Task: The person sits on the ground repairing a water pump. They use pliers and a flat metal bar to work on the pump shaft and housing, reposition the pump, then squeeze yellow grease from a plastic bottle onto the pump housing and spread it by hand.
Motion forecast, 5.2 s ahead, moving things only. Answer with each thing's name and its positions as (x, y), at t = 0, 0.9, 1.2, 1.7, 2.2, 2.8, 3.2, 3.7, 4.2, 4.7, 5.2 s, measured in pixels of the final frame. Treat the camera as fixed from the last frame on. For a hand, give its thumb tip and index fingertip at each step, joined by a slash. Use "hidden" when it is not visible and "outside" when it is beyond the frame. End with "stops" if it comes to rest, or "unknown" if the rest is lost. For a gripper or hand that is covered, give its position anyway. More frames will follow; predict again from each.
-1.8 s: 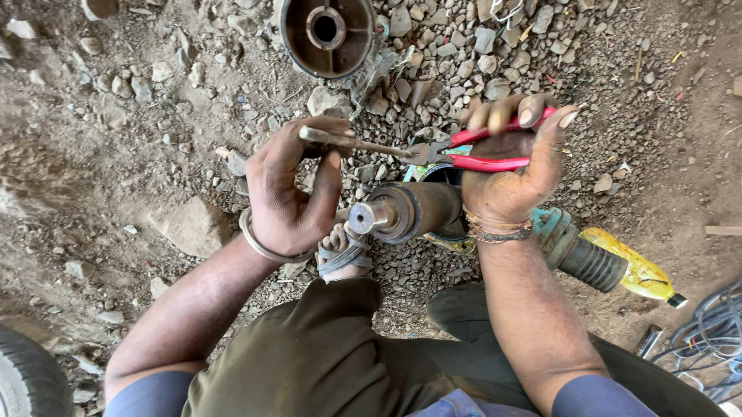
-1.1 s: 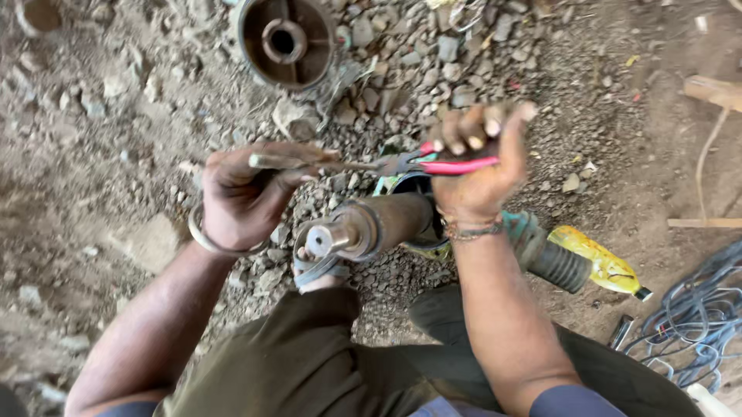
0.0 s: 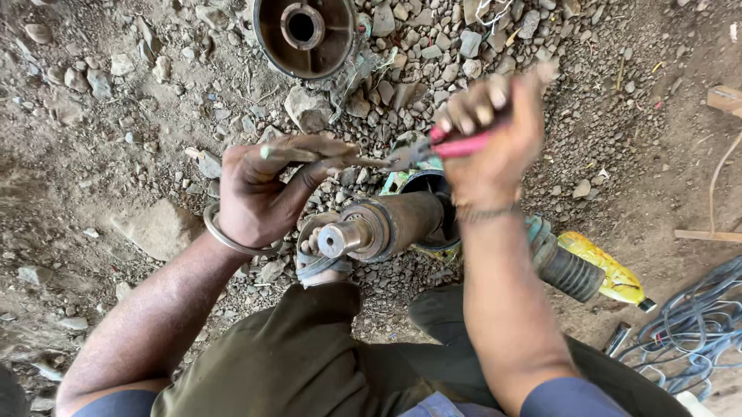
red-handled pliers: (441, 144) (423, 101) (449, 158) (448, 142) (404, 103) (399, 104) (453, 175) (415, 118) (400, 107) (454, 155) (451, 140)
left hand: (325, 165)/(330, 155) (331, 171)/(337, 152) (336, 173)/(350, 162) (336, 176)/(341, 167) (334, 179)/(345, 162) (328, 172)/(338, 160) (331, 170)/(341, 166) (343, 177)/(339, 165) (342, 176)/(344, 164) (345, 176)/(347, 162) (333, 170)/(342, 163)
right hand: (536, 70)/(494, 102) (452, 30)/(426, 15) (560, 113)/(506, 128) (525, 92)/(494, 72) (412, 7)/(390, 32) outside/(388, 30) (575, 157)/(502, 129) (445, 53)/(418, 55) (398, 6)/(385, 42) (552, 106)/(499, 104) (526, 77)/(485, 72)

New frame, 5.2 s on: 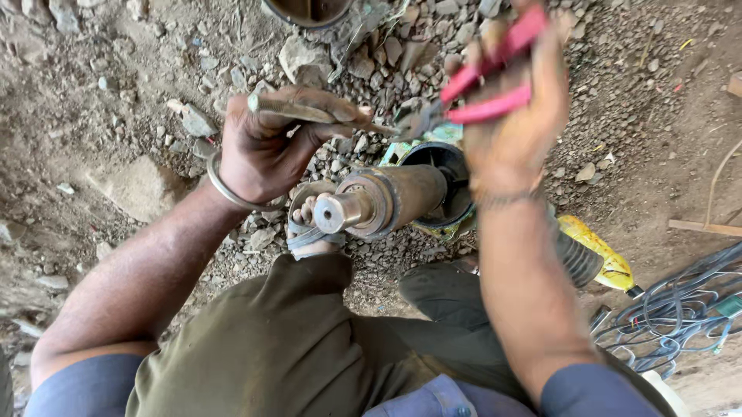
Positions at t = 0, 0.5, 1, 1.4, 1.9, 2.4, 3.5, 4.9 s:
red-handled pliers: (464, 98) (401, 65) (452, 57) (522, 45) stops
long threaded metal rod: (330, 117) (331, 121) (337, 120) (332, 119) (330, 117) (325, 115) (320, 123) (317, 128)
left hand: (329, 125)/(341, 117) (349, 129)/(330, 119) (358, 131)/(341, 109) (331, 125)/(341, 116) (330, 126)/(317, 118) (343, 133)/(336, 108) (347, 132)/(329, 115) (363, 132)/(329, 119)
right hand: (555, 29)/(509, 20) outside (478, 21)/outside (372, 135)/(373, 122) (370, 141)/(365, 127) (360, 145)/(372, 120) (370, 140)/(365, 131) (372, 141)/(366, 128)

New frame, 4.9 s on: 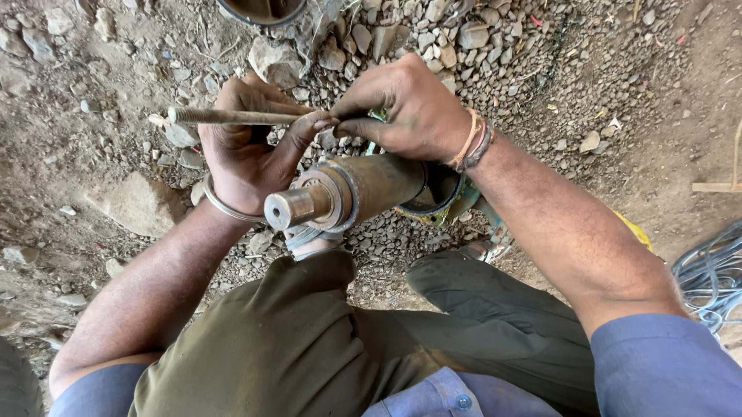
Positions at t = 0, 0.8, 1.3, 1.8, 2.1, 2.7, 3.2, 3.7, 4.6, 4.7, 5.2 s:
long threaded metal rod: (278, 119) (281, 115) (283, 109) (289, 114) (286, 115) (309, 78) (299, 28) (303, 34) (291, 30) (286, 35) (273, 63)
left hand: (323, 118)/(284, 108) (296, 126)/(285, 113) (295, 118)/(296, 110) (304, 119)/(291, 111) (307, 117)/(289, 112) (305, 100)/(298, 75) (297, 93)/(292, 64) (303, 91)/(294, 66) (273, 76)/(263, 74) (279, 75)/(258, 80) (269, 86)/(273, 61)
right hand: (340, 127)/(332, 115) (341, 126)/(335, 115) (334, 129)/(338, 108) (342, 125)/(342, 115) (341, 125)/(337, 118) (355, 103)/(344, 81) (368, 61)/(355, 39) (366, 69)/(348, 43) (347, 61)/(337, 42) (341, 64)/(332, 40) (321, 88)/(306, 72)

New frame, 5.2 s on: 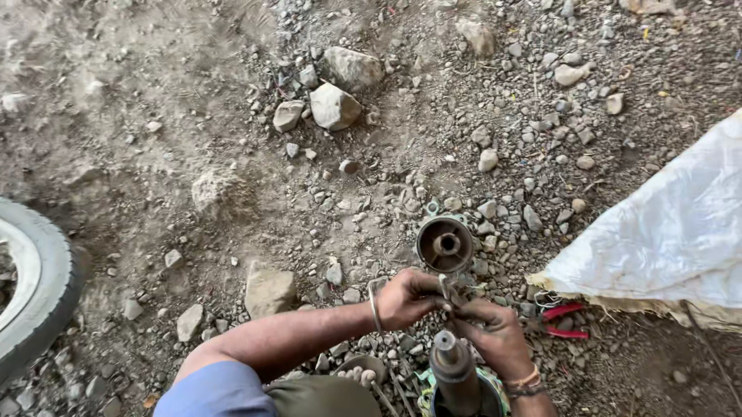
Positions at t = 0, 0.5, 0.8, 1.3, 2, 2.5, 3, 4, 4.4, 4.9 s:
long threaded metal rod: (446, 297) (446, 297) (448, 296) (449, 294) (449, 299) (448, 302) stops
left hand: (446, 304)/(456, 297) (454, 304)/(444, 294) (453, 306)/(464, 294) (450, 305)/(453, 301) (447, 307)/(457, 304) (448, 311)/(451, 301) (455, 312)/(450, 297) (448, 322)/(461, 303) (446, 317)/(452, 316) (454, 318)/(448, 307)
right hand: (454, 321)/(451, 310) (450, 324)/(451, 309) (452, 325)/(448, 313) (453, 328)/(456, 313) (452, 332)/(453, 314) (455, 333)/(453, 320) (454, 335)/(451, 319) (450, 336)/(457, 327) (452, 339)/(455, 328) (451, 337)/(451, 321)

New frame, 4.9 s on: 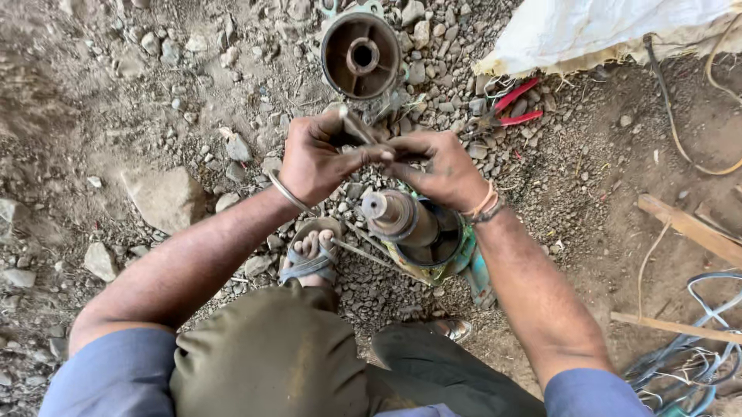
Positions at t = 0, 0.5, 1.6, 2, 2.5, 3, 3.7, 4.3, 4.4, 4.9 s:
long threaded metal rod: (370, 140) (362, 157) (358, 151) (362, 155) (359, 148) (308, 140) hidden hidden hidden hidden
left hand: (381, 150)/(371, 139) (362, 160)/(369, 161) (370, 164)/(373, 161) (384, 170)/(374, 156) (374, 169)/(363, 156) (307, 124)/(308, 123) (354, 256)/(350, 265) (357, 236)/(379, 220) (352, 238)/(374, 226) (345, 246)/(353, 235)
right hand: (385, 173)/(381, 153) (391, 174)/(389, 160) (386, 179)/(388, 168) (386, 182)/(381, 161) (379, 193)/(372, 176) (453, 179)/(449, 165) (498, 336)/(496, 297) (489, 352)/(493, 303) (488, 353)/(494, 304) (480, 356)/(485, 308)

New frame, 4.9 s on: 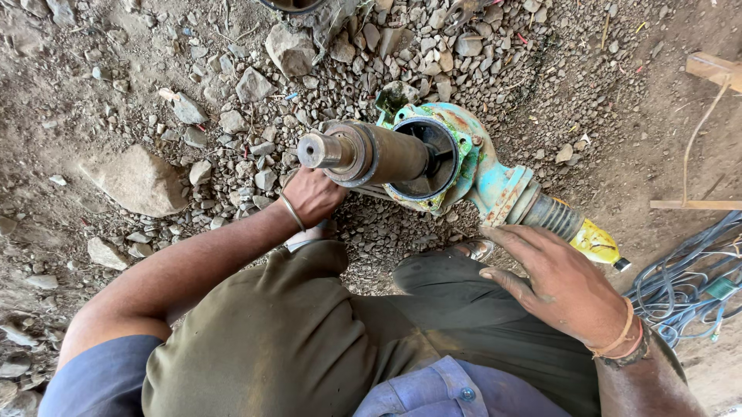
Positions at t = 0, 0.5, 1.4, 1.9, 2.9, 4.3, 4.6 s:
bunch of long metal rods: (369, 191) (369, 192) (377, 196) (372, 192) (376, 212) (331, 196) (273, 210)
left hand: (337, 186)/(344, 173) (345, 187)/(354, 168) (343, 196)/(351, 178) (343, 187)/(353, 171) (345, 209)/(341, 198) (310, 206)/(305, 202) (268, 216)/(249, 224)
right hand: (487, 278)/(488, 227) (489, 281)/(489, 229) (492, 281)/(493, 231) (488, 283)/(487, 233) (490, 283)/(489, 234) (471, 283)/(470, 230) (481, 277)/(476, 226)

